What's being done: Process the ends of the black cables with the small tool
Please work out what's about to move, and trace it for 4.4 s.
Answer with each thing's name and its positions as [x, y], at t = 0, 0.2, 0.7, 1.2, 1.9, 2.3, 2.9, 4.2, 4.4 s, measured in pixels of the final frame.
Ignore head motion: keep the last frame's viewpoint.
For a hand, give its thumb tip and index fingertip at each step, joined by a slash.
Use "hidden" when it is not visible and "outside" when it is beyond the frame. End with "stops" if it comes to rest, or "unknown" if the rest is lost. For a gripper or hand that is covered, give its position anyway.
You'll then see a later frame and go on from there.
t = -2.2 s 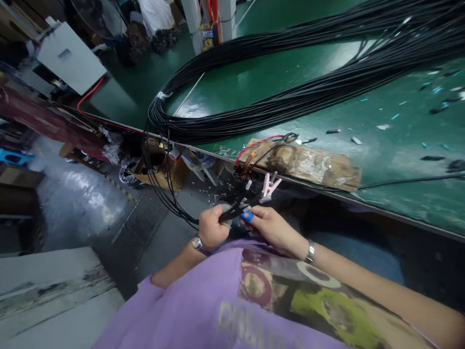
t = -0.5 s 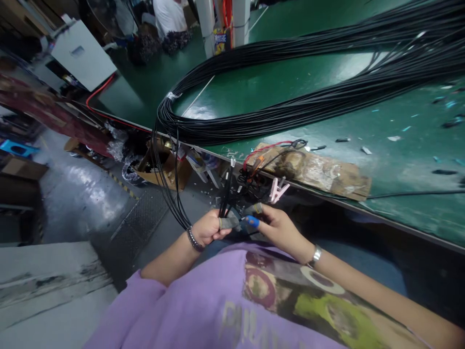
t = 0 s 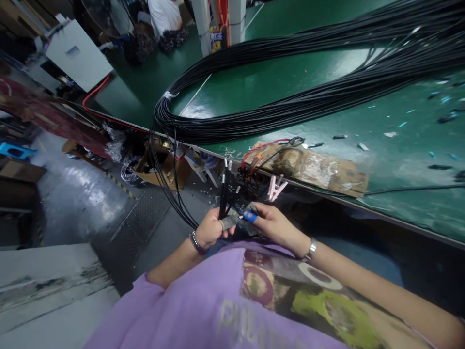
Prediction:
small bunch of black cables: [222, 208] [228, 211] [226, 210] [228, 210] [221, 205] [234, 222] [227, 212] [221, 206] [220, 204]
small cutting tool: [243, 218] [246, 222] [246, 222] [249, 222] [246, 220] [247, 227] [249, 220] stops
left hand: [244, 216]/[233, 228] [244, 219]/[235, 227] [247, 222]/[233, 229] [250, 222]/[236, 230] [240, 210]/[230, 222] [251, 233]/[238, 234] [248, 221]/[234, 228] [240, 218]/[231, 221] [240, 214]/[231, 217]
right hand: [243, 213]/[251, 220] [254, 228]/[254, 231] [241, 215]/[248, 220] [246, 212]/[251, 219] [243, 215]/[246, 218] [247, 223]/[254, 227] [247, 210]/[253, 215] [250, 210]/[257, 218] [250, 213]/[248, 210]

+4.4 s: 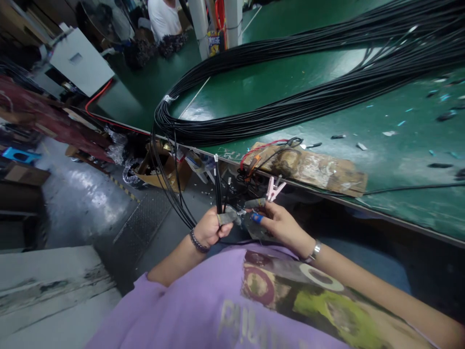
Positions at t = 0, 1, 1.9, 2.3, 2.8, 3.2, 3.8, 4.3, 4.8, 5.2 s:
small bunch of black cables: [219, 205] [214, 200] [234, 215] [233, 219] [237, 224] [237, 224] [234, 221] [231, 213] [229, 214] [233, 221]
small cutting tool: [248, 219] [250, 214] [253, 228] [255, 227] [253, 232] [253, 232] [252, 227] [251, 227] [251, 230] [252, 236]
left hand: [240, 214]/[230, 218] [231, 204]/[226, 210] [252, 228]/[247, 235] [244, 222]/[237, 227] [239, 226]/[242, 229] [238, 226]/[242, 227] [242, 225]/[235, 230] [253, 224]/[242, 228] [248, 223]/[242, 229] [254, 238]/[244, 238]
right hand: [249, 213]/[247, 211] [247, 210]/[257, 223] [252, 220]/[253, 223] [255, 220]/[257, 223] [246, 220]/[254, 224] [246, 220]/[255, 223] [247, 221]/[255, 222] [250, 223]/[252, 217] [249, 223]/[251, 215] [247, 234]/[252, 228]

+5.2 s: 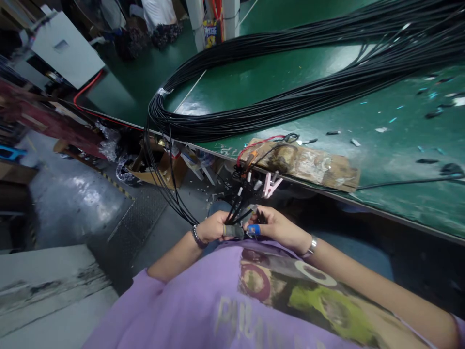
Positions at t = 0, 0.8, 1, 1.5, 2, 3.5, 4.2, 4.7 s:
small bunch of black cables: [229, 217] [232, 222] [234, 224] [227, 209] [230, 213] [230, 214] [224, 203] [235, 225]
small cutting tool: [248, 232] [248, 228] [249, 227] [246, 224] [251, 227] [248, 222] [247, 221] hidden
left hand: [250, 234]/[240, 234] [249, 232]/[238, 232] [255, 238]/[240, 234] [248, 218]/[235, 223] [252, 230]/[238, 232] [242, 217]/[236, 220] [244, 210]/[233, 220] [251, 247]/[241, 240]
right hand: [244, 230]/[248, 224] [247, 223]/[251, 217] [246, 218]/[248, 215] [241, 220]/[245, 217] [251, 226]/[257, 223] [242, 211]/[252, 214] [244, 214]/[242, 211] [254, 238]/[255, 239]

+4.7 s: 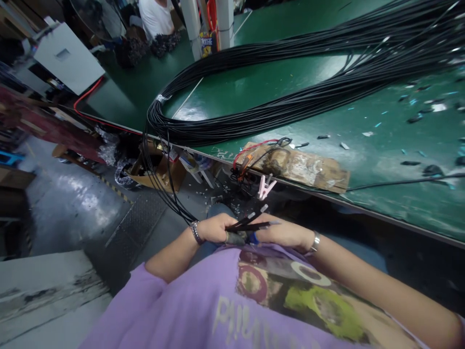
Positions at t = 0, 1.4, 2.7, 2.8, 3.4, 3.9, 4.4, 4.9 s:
small bunch of black cables: [232, 227] [233, 200] [215, 203] [219, 205] [230, 210] [224, 208] [223, 209] [219, 209]
small cutting tool: hidden [262, 191] [246, 221] [247, 222] [242, 224] [245, 219] [242, 223] [245, 218]
left hand: [248, 248]/[239, 243] [251, 211]/[243, 207] [234, 207]/[228, 220] [238, 209]/[231, 221] [243, 216]/[237, 217] [244, 212]/[235, 221] [237, 210]/[232, 217] [237, 212]/[229, 216]
right hand: [250, 240]/[252, 241] [266, 174]/[263, 193] [246, 213]/[250, 212] [248, 212]/[254, 213] [240, 224]/[250, 231] [245, 209]/[245, 210] [239, 219]/[246, 227] [247, 215]/[238, 214]

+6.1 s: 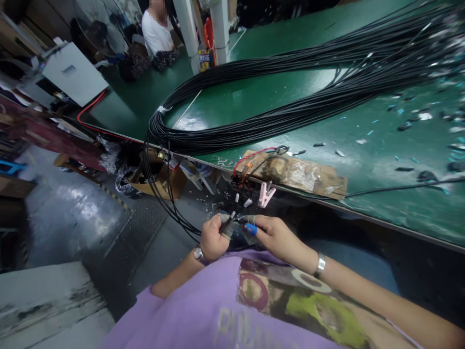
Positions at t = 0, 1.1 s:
small bunch of black cables: [225, 223] [213, 214]
right hand: [243, 225]/[244, 234] [237, 224]/[234, 224]

